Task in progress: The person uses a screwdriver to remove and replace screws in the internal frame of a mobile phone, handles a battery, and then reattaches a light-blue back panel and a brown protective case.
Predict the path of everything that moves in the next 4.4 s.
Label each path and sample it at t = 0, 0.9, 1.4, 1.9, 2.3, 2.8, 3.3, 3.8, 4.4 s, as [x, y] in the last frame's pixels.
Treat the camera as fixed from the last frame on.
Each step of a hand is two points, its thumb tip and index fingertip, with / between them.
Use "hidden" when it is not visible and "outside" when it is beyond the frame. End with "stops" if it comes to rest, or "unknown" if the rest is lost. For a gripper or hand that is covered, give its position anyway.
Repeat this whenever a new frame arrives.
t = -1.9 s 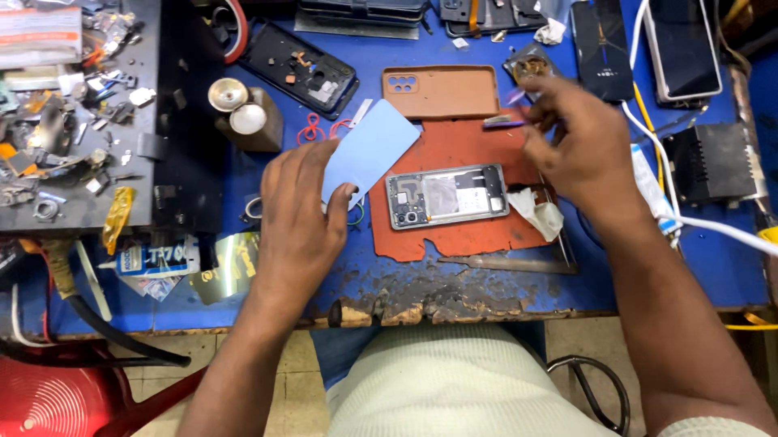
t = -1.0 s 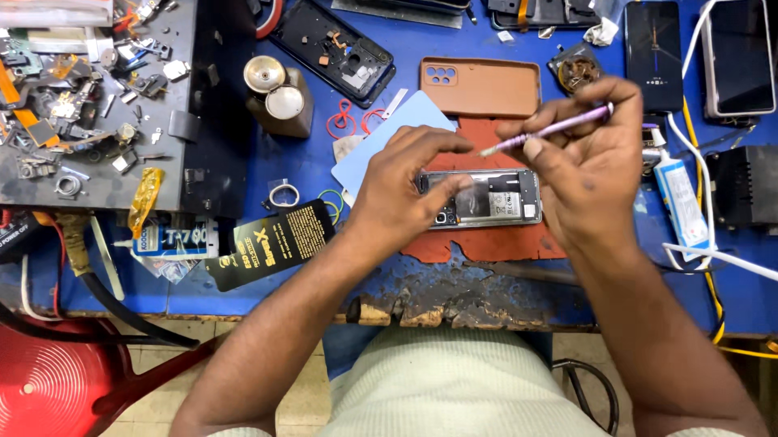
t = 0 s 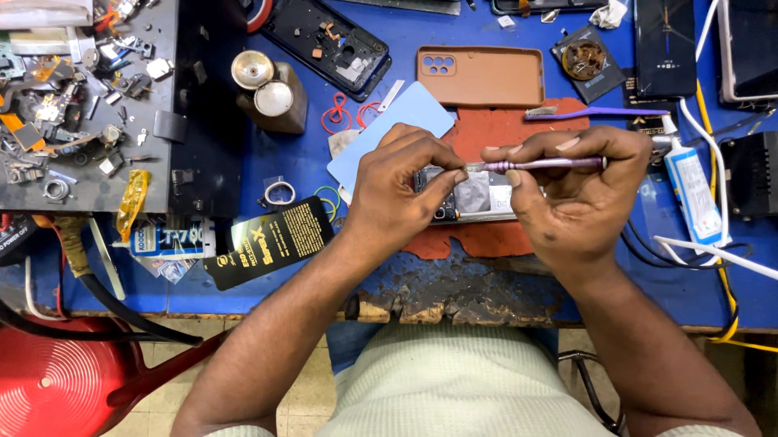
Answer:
light-blue phone back panel: [383, 134] [383, 134] [383, 134] [383, 134] [383, 134] [383, 134] [409, 134] [415, 143] [409, 150]
purple screwdriver: [539, 164] [597, 169] [589, 206] [579, 208] [579, 206] [566, 203] [547, 207] [572, 216] [576, 231]
smartphone under repair: [474, 195] [488, 194] [491, 192] [489, 192] [488, 193] [487, 195] [473, 196] stops
left hand: [459, 175]/[453, 169] [466, 239]/[481, 161] [466, 235]/[482, 157] [465, 236]/[479, 157] [465, 237]/[478, 157] [464, 236]/[478, 155] [408, 171]/[388, 104] [400, 190]/[395, 107] [396, 183]/[390, 101]
right hand: [514, 171]/[572, 148] [575, 176]/[620, 155] [554, 220]/[591, 201] [540, 223]/[574, 200] [541, 220]/[577, 199] [541, 224]/[560, 204] [537, 223]/[547, 200] [531, 223]/[541, 203] [532, 228]/[542, 206]

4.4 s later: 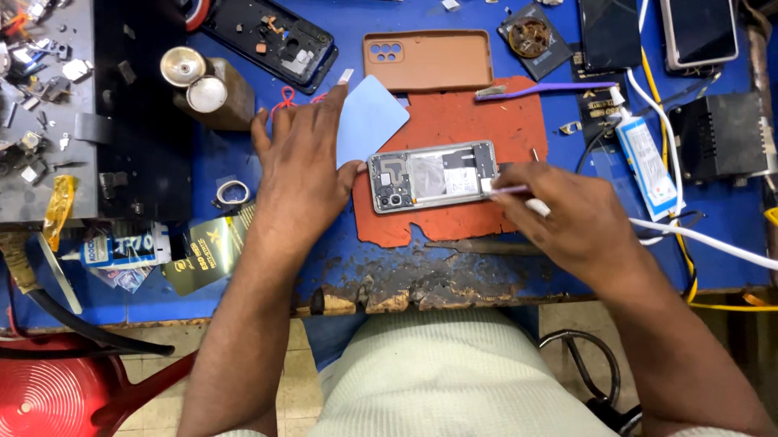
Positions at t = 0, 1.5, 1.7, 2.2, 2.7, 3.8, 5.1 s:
light-blue phone back panel: [362, 130] [436, 169] [431, 170] [426, 169] [428, 168] hidden hidden
purple screwdriver: [513, 189] [577, 142] stops
smartphone under repair: [433, 176] [434, 171] [432, 172] [427, 172] [428, 171] [445, 10] [434, 60]
brown protective phone case: [428, 61] [428, 61] [428, 61] [428, 61] [428, 61] [428, 61] [432, 32]
left hand: [357, 166]/[339, 81] [381, 193]/[375, 124] [390, 213]/[385, 133] [387, 209]/[376, 128] [391, 213]/[382, 153] [402, 37]/outside [397, 50]/[398, 19]
right hand: [494, 200]/[501, 176] [467, 211]/[435, 171] [463, 212]/[431, 172] [463, 204]/[439, 172] [465, 206]/[452, 173] [476, 13]/outside [489, 38]/[483, 20]

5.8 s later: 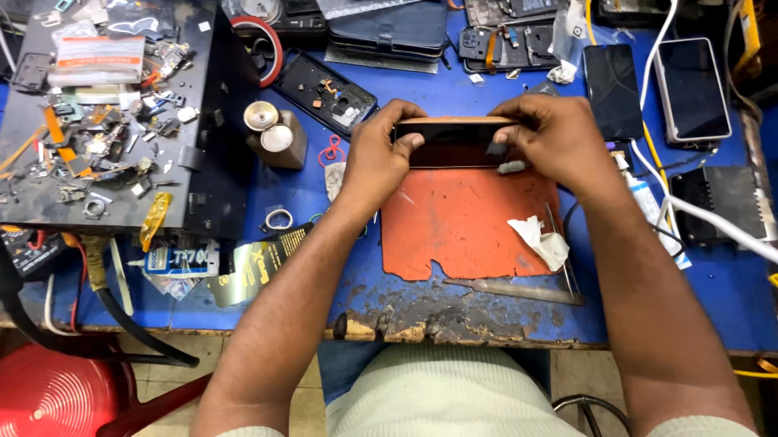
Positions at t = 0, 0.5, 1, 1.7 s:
smartphone under repair: [455, 144] [448, 142] [450, 132] [436, 135]
right hand: [502, 127]/[496, 109] [547, 122]/[545, 105] [505, 116]/[510, 98] [521, 122]/[516, 110]

